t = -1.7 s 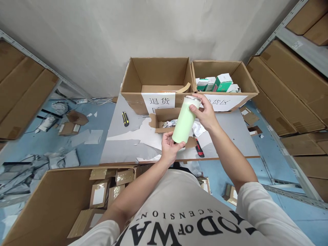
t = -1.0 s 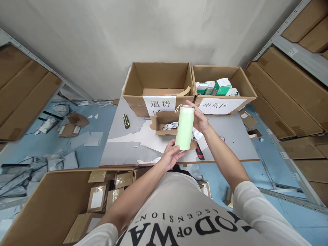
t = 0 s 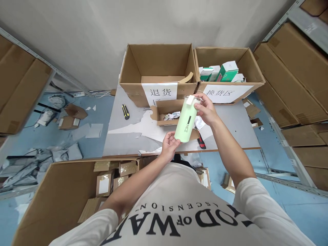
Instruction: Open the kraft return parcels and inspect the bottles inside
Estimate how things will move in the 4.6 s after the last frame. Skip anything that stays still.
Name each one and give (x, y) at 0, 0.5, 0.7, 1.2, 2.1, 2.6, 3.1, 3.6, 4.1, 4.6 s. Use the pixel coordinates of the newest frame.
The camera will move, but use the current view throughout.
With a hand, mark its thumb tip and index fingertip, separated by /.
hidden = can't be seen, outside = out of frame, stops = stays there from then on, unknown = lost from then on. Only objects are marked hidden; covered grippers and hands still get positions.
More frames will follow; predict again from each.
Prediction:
light green bottle: (187, 119) (194, 116) (195, 125) (186, 127) (178, 138) (177, 140) (178, 138) hidden hidden hidden
green and white product box: (192, 135) (180, 137) (178, 138) (177, 140) (176, 139) (177, 140) (178, 138) (179, 137) (177, 140) (176, 140)
left hand: (180, 140)/(175, 134) (175, 139)/(172, 135) (178, 142)/(177, 137) (182, 147)/(178, 131) (180, 145)/(176, 133) (179, 146)/(177, 133) (181, 145)/(177, 135) (179, 140)/(179, 135) (182, 146)/(176, 133) (180, 147)/(176, 135)
right hand: (194, 105)/(194, 98) (204, 116)/(208, 97) (205, 128)/(211, 110) (192, 126)/(195, 111) (179, 141)/(180, 136) (181, 148)/(178, 137) (179, 139)/(184, 128) (193, 137)/(189, 128) (178, 139)/(176, 134) (178, 147)/(176, 140)

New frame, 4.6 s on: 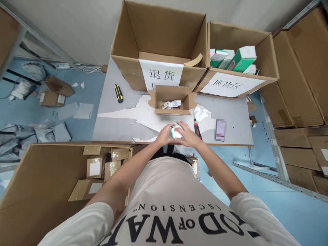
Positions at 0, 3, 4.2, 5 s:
opened kraft box with side flaps: (172, 100) (172, 100) (172, 120) (172, 125)
left hand: (178, 139)/(175, 125) (161, 118)/(158, 112) (158, 132)/(155, 126) (163, 127)/(153, 124)
right hand: (176, 138)/(174, 131) (181, 115)/(180, 108) (187, 130)/(186, 128) (194, 128)/(195, 128)

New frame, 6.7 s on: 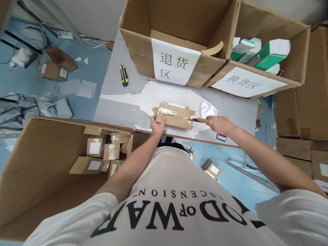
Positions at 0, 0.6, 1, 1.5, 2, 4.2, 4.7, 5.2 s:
opened kraft box with side flaps: (175, 115) (175, 116) (175, 116) (173, 118) (174, 118) (194, 162) hidden hidden
red and black utility knife: (200, 120) (215, 120) (199, 126) (203, 130) stops
crumpled white wrapping paper: (208, 109) (208, 109) (208, 109) (206, 109) (194, 122) (185, 136) (182, 134) hidden
left hand: (165, 117)/(157, 116) (165, 117)/(157, 116) (165, 117)/(156, 116) (164, 121)/(159, 117) (161, 120)/(159, 116) (185, 143)/(184, 134) (185, 136)/(184, 134) (199, 156)/(200, 157)
right hand: (210, 125)/(196, 119) (219, 130)/(218, 119) (202, 136)/(202, 128) (196, 113)/(206, 106) (194, 121)/(194, 118) (200, 161)/(201, 158) unknown

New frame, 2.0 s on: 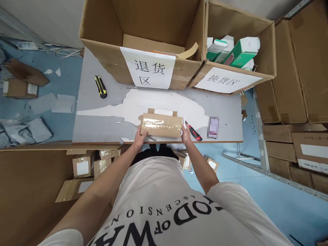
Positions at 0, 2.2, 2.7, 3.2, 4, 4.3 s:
opened kraft box with side flaps: (161, 125) (188, 165) hidden hidden hidden hidden
crumpled white wrapping paper: (183, 126) (177, 142) (172, 140) hidden hidden hidden
left hand: (147, 130)/(145, 125) (176, 149)/(175, 138) (176, 142)/(175, 138) (192, 160)/(194, 159) (109, 169)/(96, 155) (84, 206)/(71, 198)
right hand: (183, 124)/(182, 121) (195, 163)/(196, 159) unknown

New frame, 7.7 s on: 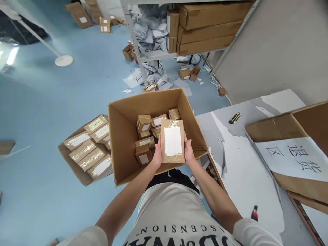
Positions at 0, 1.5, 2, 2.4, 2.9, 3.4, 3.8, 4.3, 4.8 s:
taped kraft parcel with white labels: (173, 141) (265, 192) (254, 188) (257, 191) (256, 184) (249, 179) (258, 186) (247, 183) (243, 182)
left hand: (156, 142)/(161, 133) (265, 182)/(259, 176) (262, 169)/(257, 167) (263, 172)/(266, 174) (240, 171)/(238, 166) (234, 170)/(234, 164) (249, 171)/(242, 168) (244, 169)/(233, 168) (229, 173)/(228, 170)
right hand: (191, 139)/(183, 131) (291, 218)/(276, 199) (269, 216)/(259, 207) (252, 209)/(250, 205) (272, 202)/(269, 194) (252, 199)/(254, 194) (274, 210)/(260, 203) (259, 201)/(248, 201) (240, 204)/(248, 200)

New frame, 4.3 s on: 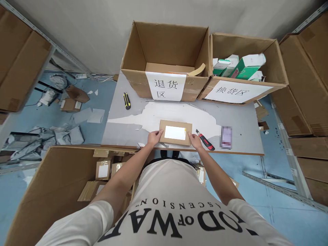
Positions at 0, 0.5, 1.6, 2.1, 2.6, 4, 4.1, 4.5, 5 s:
red and black utility knife: (206, 141) (206, 141) (206, 141) (206, 141) (206, 141) (206, 141) (206, 141) (202, 138) (170, 125)
taped kraft parcel with white labels: (175, 133) (176, 133) (176, 130) (177, 128) stops
left hand: (162, 131)/(162, 136) (163, 144)/(163, 139) (158, 131)/(160, 132) (161, 134)/(162, 132) (163, 128)/(160, 135) (160, 127)/(160, 130) (160, 127)/(160, 130) (167, 140)/(165, 130) (171, 143)/(170, 132)
right hand: (189, 133)/(188, 138) (187, 148)/(188, 137) (195, 135)/(191, 134) (189, 137)/(188, 135) (189, 130)/(189, 135) (190, 129)/(190, 133) unknown

